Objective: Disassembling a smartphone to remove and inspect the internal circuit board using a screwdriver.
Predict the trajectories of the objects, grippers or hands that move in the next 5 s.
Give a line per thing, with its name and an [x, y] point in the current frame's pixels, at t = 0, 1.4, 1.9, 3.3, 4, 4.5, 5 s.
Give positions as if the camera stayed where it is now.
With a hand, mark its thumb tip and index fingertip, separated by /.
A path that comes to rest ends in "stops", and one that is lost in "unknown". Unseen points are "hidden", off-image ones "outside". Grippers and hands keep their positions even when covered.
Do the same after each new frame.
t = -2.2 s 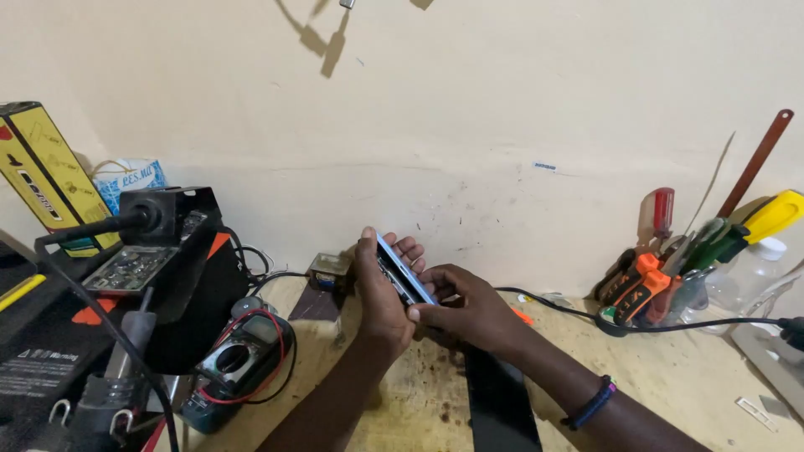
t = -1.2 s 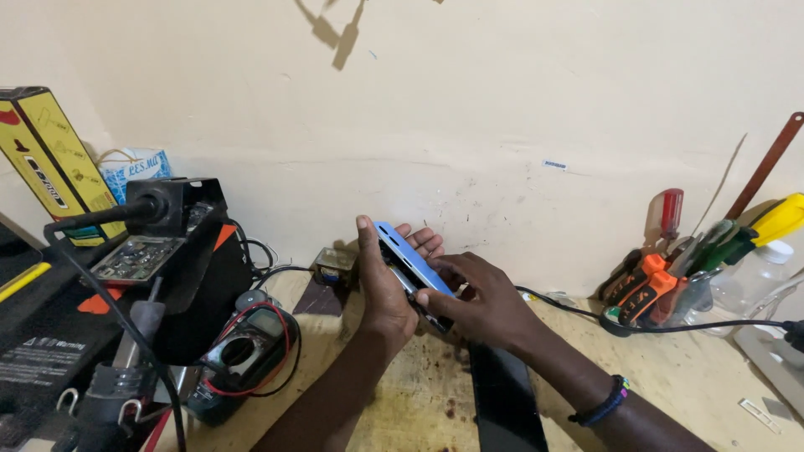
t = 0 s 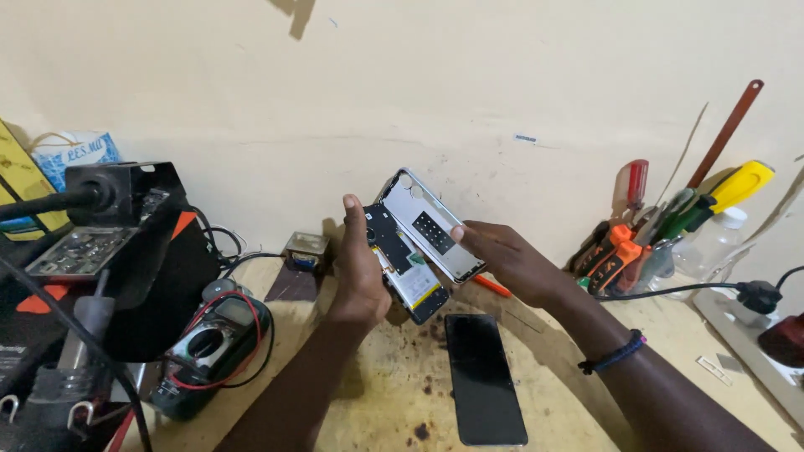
smartphone body with exposed battery: [403, 262] [359, 264] [427, 268] [476, 258] [459, 259] [448, 270] [466, 274]
blue phone back cover with white inside: [431, 226] [413, 333] [429, 341] stops
black phone display panel: [484, 378] [484, 378] [484, 378] [492, 381] [745, 379] [737, 409] [772, 417]
left hand: [349, 182]/[392, 202] [351, 182]/[392, 224] [383, 185]/[425, 204] [485, 333]/[474, 333] [665, 319]/[689, 323] [675, 359]/[685, 362] [703, 368]/[715, 371]
right hand: [453, 226]/[429, 236] [418, 294]/[420, 270] [429, 261]/[415, 250] [490, 259]/[459, 250] [501, 273]/[470, 250] [515, 280]/[483, 259] [477, 272]/[450, 256]

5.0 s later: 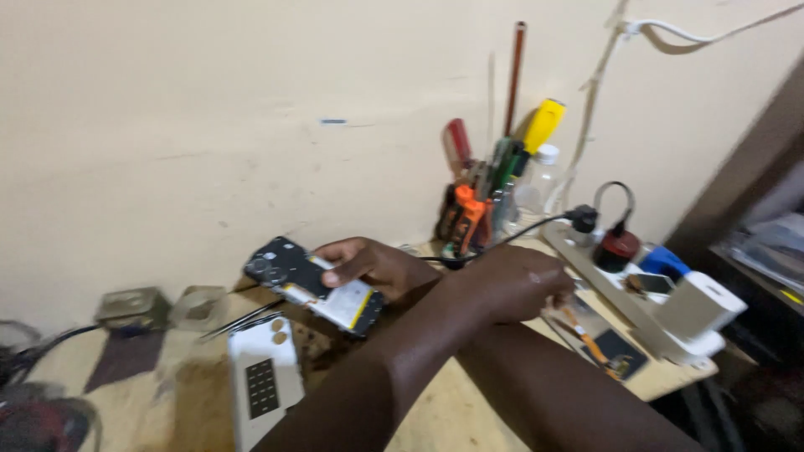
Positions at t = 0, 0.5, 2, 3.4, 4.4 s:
smartphone body with exposed battery: [315, 288] [306, 265] [266, 306] [259, 291] [311, 263]
black phone display panel: [594, 334] [570, 326] stops
green precision screwdriver: [505, 167] hidden hidden [494, 155] [187, 261]
left hand: [546, 304]/[554, 303] [209, 231]/[208, 231] [210, 237]/[296, 263] [498, 169]/[489, 154] [191, 211]/[202, 207]
right hand: [323, 284]/[296, 271] [310, 263]/[303, 247] [440, 111]/[448, 132] [309, 284]/[296, 270] [312, 264]/[298, 248]

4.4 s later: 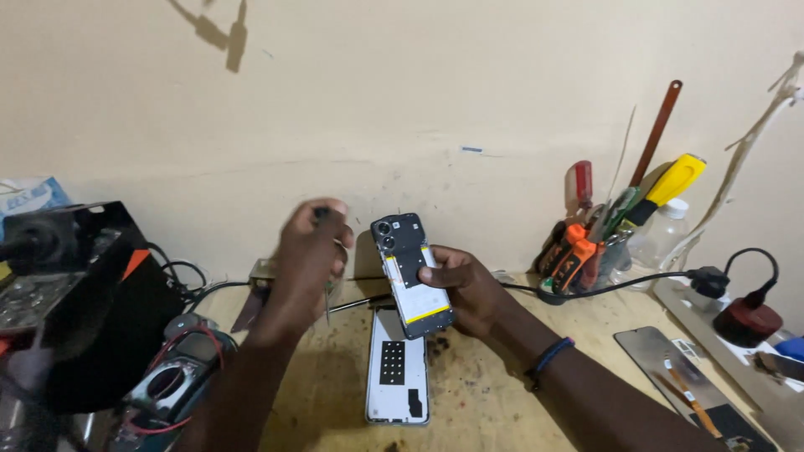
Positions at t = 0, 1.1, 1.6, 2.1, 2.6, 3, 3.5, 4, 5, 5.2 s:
smartphone body with exposed battery: [412, 275] [371, 292] [350, 299] [363, 326] [364, 324] [364, 324] [357, 338] [361, 332] [349, 327] [348, 324]
green precision screwdriver: [324, 251] hidden [408, 289] [425, 242] [425, 244] [422, 248] [407, 285] [404, 279] [398, 275] [400, 274]
left hand: [335, 211]/[341, 210] [356, 238]/[361, 246] [346, 248]/[358, 246] [354, 252]/[393, 278] [348, 244]/[396, 272] [346, 247]/[392, 273] [350, 264]/[386, 302] [340, 257]/[375, 293] [340, 256]/[361, 279] [334, 253]/[364, 280]
right hand: [415, 276]/[403, 260] [381, 307]/[364, 278] [409, 301]/[390, 230] [410, 260]/[433, 196] [413, 255]/[438, 197] [410, 259]/[435, 208] [401, 267]/[411, 266] [403, 283]/[389, 249] [402, 271]/[391, 249] [400, 268]/[399, 255]

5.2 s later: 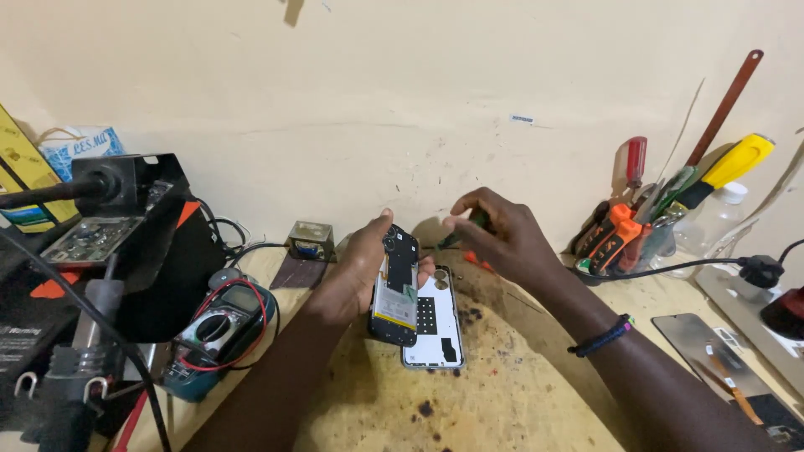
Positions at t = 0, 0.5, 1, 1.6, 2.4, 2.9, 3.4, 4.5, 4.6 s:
smartphone body with exposed battery: [396, 285] [393, 285] [390, 288] [383, 289] [382, 301] [389, 296] [373, 298] [386, 290] [389, 292]
green precision screwdriver: [454, 236] [454, 234] [453, 236] [452, 237] [459, 251] [463, 237] [465, 234] [439, 238] [437, 240]
left hand: [386, 215]/[411, 244] [387, 214]/[414, 248] [395, 216]/[423, 255] [397, 213]/[423, 258] [420, 224]/[432, 281] [412, 215]/[438, 268] [402, 223]/[423, 273] [391, 210]/[400, 242] [396, 213]/[402, 243]
right hand: [455, 230]/[453, 219] [449, 241]/[452, 212] [455, 240]/[455, 219] [451, 242]/[456, 223] [458, 257]/[454, 234] [463, 237]/[472, 222] [468, 231]/[478, 218] [436, 220]/[428, 215] [434, 226]/[423, 200]

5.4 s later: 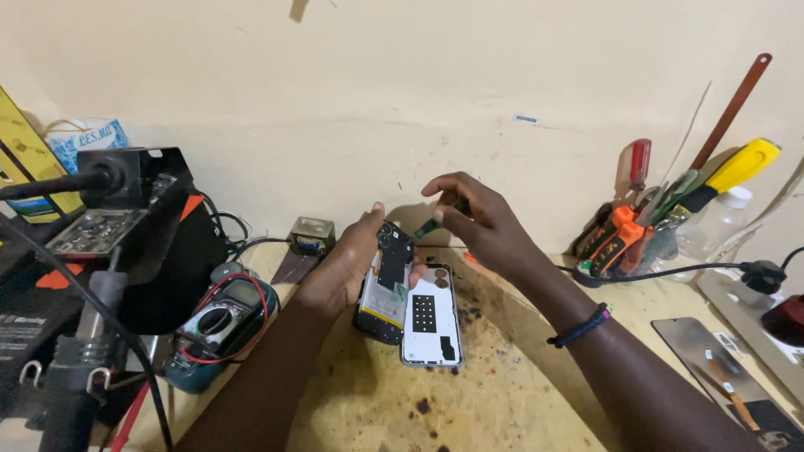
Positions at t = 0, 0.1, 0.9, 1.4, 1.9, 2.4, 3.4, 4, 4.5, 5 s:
smartphone body with exposed battery: [384, 282] [388, 281] [389, 279] [385, 282] [380, 298] [379, 290] stops
green precision screwdriver: [431, 225] [437, 222] [440, 226] [448, 226] [455, 248] [461, 227] [446, 227] stops
left hand: [386, 213]/[412, 242] [388, 209]/[416, 242] [381, 206]/[416, 225] [384, 207]/[415, 230] [414, 221]/[430, 276] [405, 215]/[428, 260] [394, 217]/[415, 255] stops
right hand: [439, 213]/[425, 193] [450, 228]/[432, 191] [443, 223]/[446, 208] [445, 231]/[448, 211] [453, 252]/[443, 230] [467, 226]/[468, 213] [453, 223]/[440, 202] [453, 213]/[447, 207] [463, 223]/[451, 198] [453, 224]/[451, 206]

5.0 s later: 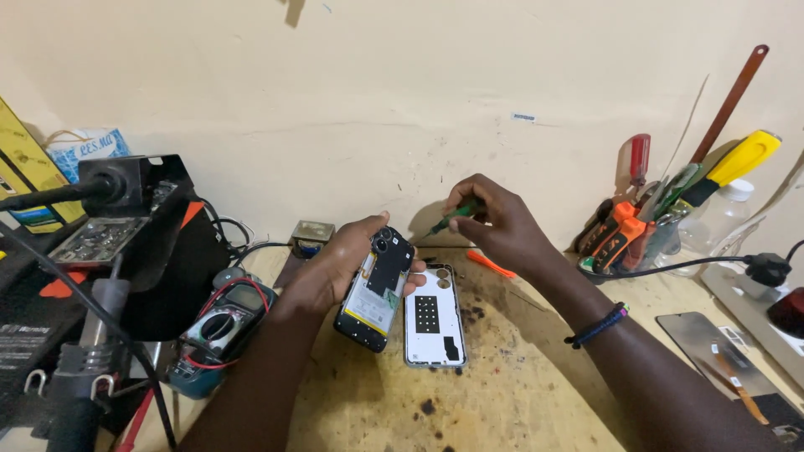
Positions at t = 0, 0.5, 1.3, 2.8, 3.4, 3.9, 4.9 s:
green precision screwdriver: [443, 223] [449, 221] [451, 245] [441, 225] stops
left hand: [389, 216]/[417, 255] [388, 217]/[418, 256] [405, 218]/[424, 267] [404, 229]/[423, 273] [403, 224]/[423, 273] [389, 215]/[420, 263] [394, 218]/[421, 265]
right hand: [450, 224]/[448, 205] [450, 227]/[449, 207] [450, 252]/[440, 236] [443, 230]/[443, 221] [438, 227]/[434, 182] [449, 219]/[440, 201] [445, 229]/[446, 210]

